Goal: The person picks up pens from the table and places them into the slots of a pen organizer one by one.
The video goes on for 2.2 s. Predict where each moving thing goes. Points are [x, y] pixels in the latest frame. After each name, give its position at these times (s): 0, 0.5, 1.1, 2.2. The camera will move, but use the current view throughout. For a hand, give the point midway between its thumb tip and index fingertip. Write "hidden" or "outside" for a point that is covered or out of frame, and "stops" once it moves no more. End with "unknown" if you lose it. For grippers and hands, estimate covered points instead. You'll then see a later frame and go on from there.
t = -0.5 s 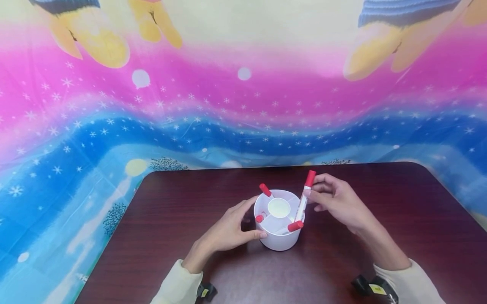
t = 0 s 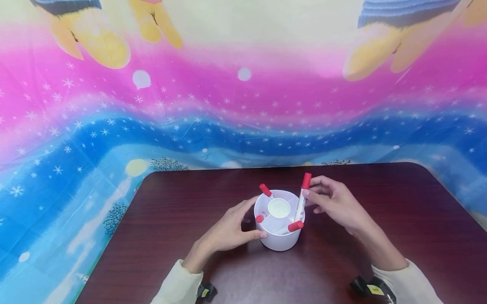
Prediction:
white marker with red cap: [302, 198] [300, 201] [296, 206] [293, 205]

